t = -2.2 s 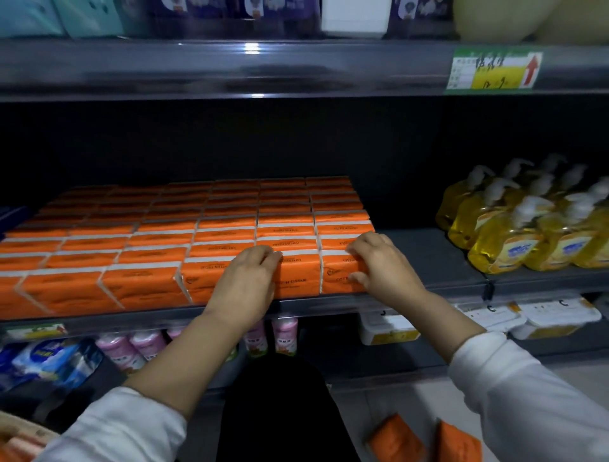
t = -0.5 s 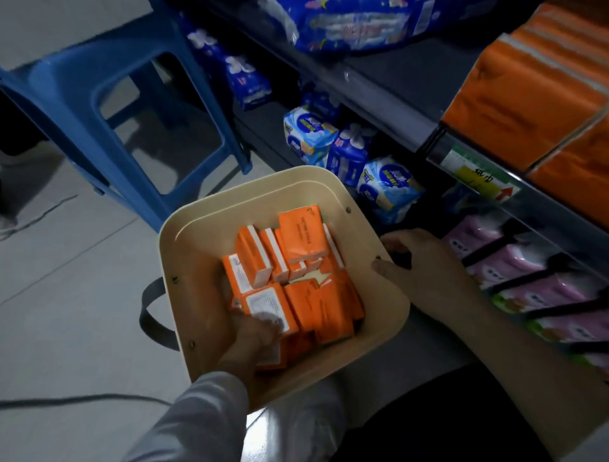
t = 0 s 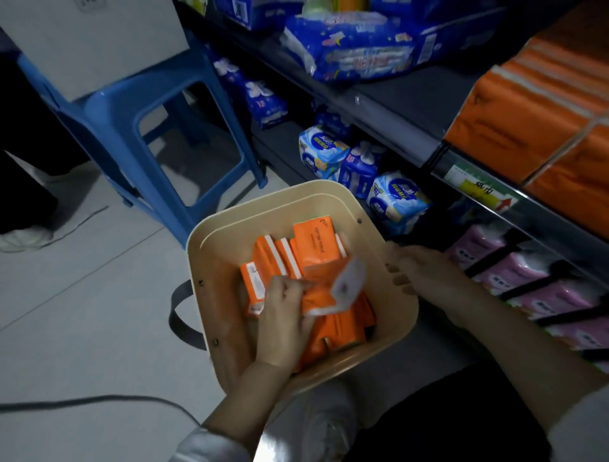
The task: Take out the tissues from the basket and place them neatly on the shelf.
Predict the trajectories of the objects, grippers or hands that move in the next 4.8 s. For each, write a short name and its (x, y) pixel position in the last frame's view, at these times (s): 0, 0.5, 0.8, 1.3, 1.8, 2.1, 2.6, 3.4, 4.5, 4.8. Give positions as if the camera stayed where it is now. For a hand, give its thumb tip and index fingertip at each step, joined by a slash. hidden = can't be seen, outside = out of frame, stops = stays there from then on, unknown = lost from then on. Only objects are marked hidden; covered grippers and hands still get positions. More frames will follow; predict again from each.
orange tissue pack: (333, 286) (402, 275) (426, 249) (420, 238) (444, 236) (509, 253) outside hidden hidden hidden
orange tissue pack: (343, 327) (343, 327) (343, 327) (340, 326) (353, 277) (402, 247) outside hidden hidden outside
left hand: (317, 304)/(310, 282) (322, 285)/(322, 249) (331, 307)/(319, 294) (355, 314)/(360, 297) (344, 267)/(330, 254) (390, 237)/(403, 208) outside unknown
right hand: (381, 240)/(380, 260) (406, 261)/(407, 251) (428, 242)/(435, 225) (424, 236)/(432, 220) (446, 231)/(448, 224) (505, 245)/(498, 229) outside unknown

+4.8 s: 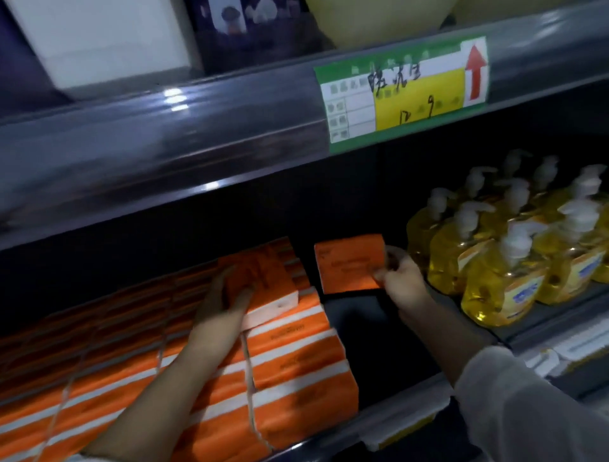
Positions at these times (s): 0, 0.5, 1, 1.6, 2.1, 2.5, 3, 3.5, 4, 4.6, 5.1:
orange tissue pack: (351, 264) (320, 248) (309, 240) (309, 240) (309, 240) (309, 240) (309, 240) hidden hidden hidden hidden
orange tissue pack: (259, 284) (269, 283) (265, 282) (335, 242) (324, 260) (320, 258) (326, 263) stops
left hand: (252, 285)/(238, 260) (252, 283)/(246, 261) (254, 279)/(238, 251) (295, 302)/(266, 268) (272, 309)/(260, 286) (271, 310)/(259, 287) (246, 327)/(242, 312) outside unknown
right hand: (369, 268)/(375, 249) (333, 251)/(336, 239) (342, 255)/(341, 245) (350, 246)/(348, 218) (332, 241)/(318, 229) (333, 244)/(328, 237) (331, 274)/(323, 259) outside unknown

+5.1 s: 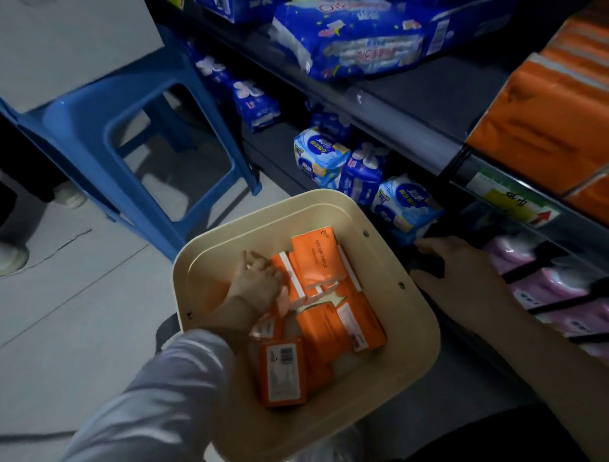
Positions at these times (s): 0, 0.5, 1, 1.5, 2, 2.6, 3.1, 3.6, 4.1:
orange tissue pack: (271, 291) (341, 294) (407, 259) (407, 258) (414, 247) (593, 244) hidden hidden hidden
orange tissue pack: (319, 256) (319, 256) (318, 256) (321, 260) (333, 267) (432, 250) outside hidden hidden
left hand: (279, 284)/(282, 272) (352, 281)/(353, 269) (313, 265)/(298, 270) (327, 268)/(311, 274) (337, 284)/(316, 265) (458, 301)/(428, 196) unknown
right hand: (410, 268)/(412, 234) (354, 309)/(358, 254) (421, 260)/(437, 230) (419, 258)/(434, 228) (430, 251)/(452, 222) outside unknown

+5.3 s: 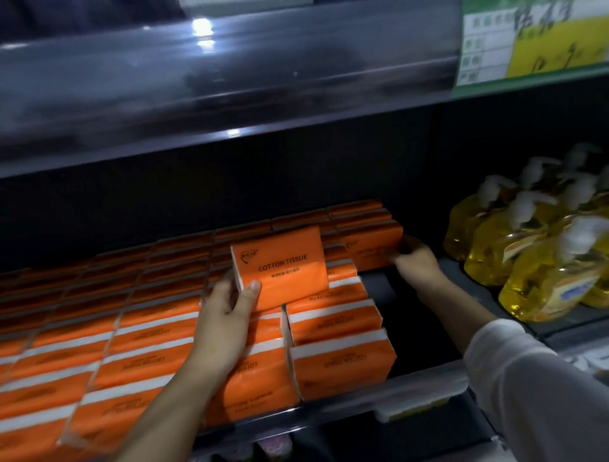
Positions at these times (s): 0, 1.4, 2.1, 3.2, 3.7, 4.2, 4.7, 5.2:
orange tissue pack: (281, 268) (382, 261) (383, 255) stops
left hand: (256, 278)/(253, 265) (321, 296)/(313, 273) (219, 351)/(217, 325) outside outside outside outside outside
right hand: (382, 251)/(386, 240) (394, 262)/(406, 251) (411, 279)/(400, 241) outside outside outside outside outside

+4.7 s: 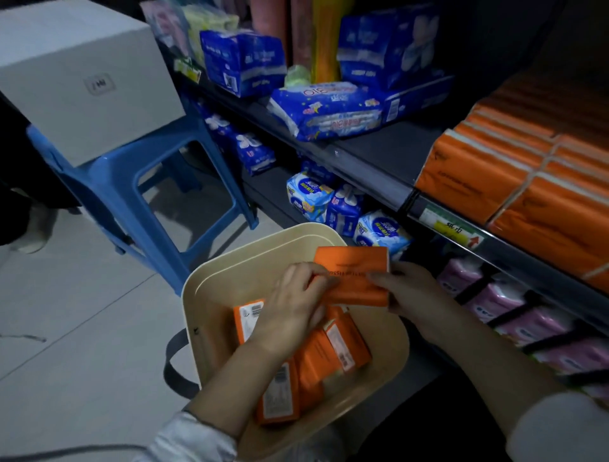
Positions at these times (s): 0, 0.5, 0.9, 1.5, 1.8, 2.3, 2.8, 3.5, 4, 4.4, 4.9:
orange tissue pack: (352, 276) (380, 278) (379, 278) (390, 273) (435, 297) outside hidden hidden outside outside hidden
orange tissue pack: (295, 300) (293, 298) (292, 302) (294, 272) (313, 239) outside hidden hidden hidden hidden hidden
left hand: (321, 306)/(334, 275) (310, 305)/(283, 305) (315, 319)/(295, 313) (290, 290)/(289, 285) (309, 268)/(304, 254) outside unknown
right hand: (364, 274)/(363, 270) (388, 277)/(400, 253) (389, 275)/(398, 253) (402, 273)/(411, 244) (470, 283)/(479, 252) outside unknown

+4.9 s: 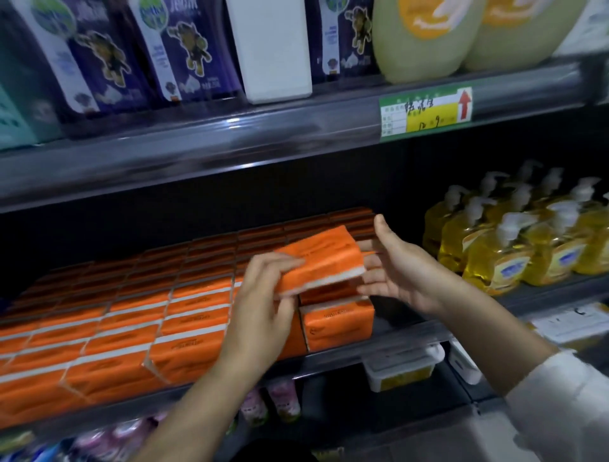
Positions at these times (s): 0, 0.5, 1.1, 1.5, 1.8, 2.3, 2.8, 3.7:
orange tissue pack: (316, 261) (344, 270) (360, 295) (415, 271) (384, 275) (381, 278) (378, 294) hidden
left hand: (286, 292)/(307, 261) (298, 283)/(285, 250) (354, 290)/(340, 273) (316, 323)/(318, 290) (306, 340)/(310, 308) (311, 320)/(315, 283) (98, 441)/(97, 403) outside
right hand: (370, 220)/(343, 249) (371, 259)/(358, 248) (378, 309)/(371, 282) (434, 270)/(417, 248) (395, 268)/(376, 251) (390, 272)/(380, 249) (275, 315)/(268, 286) outside

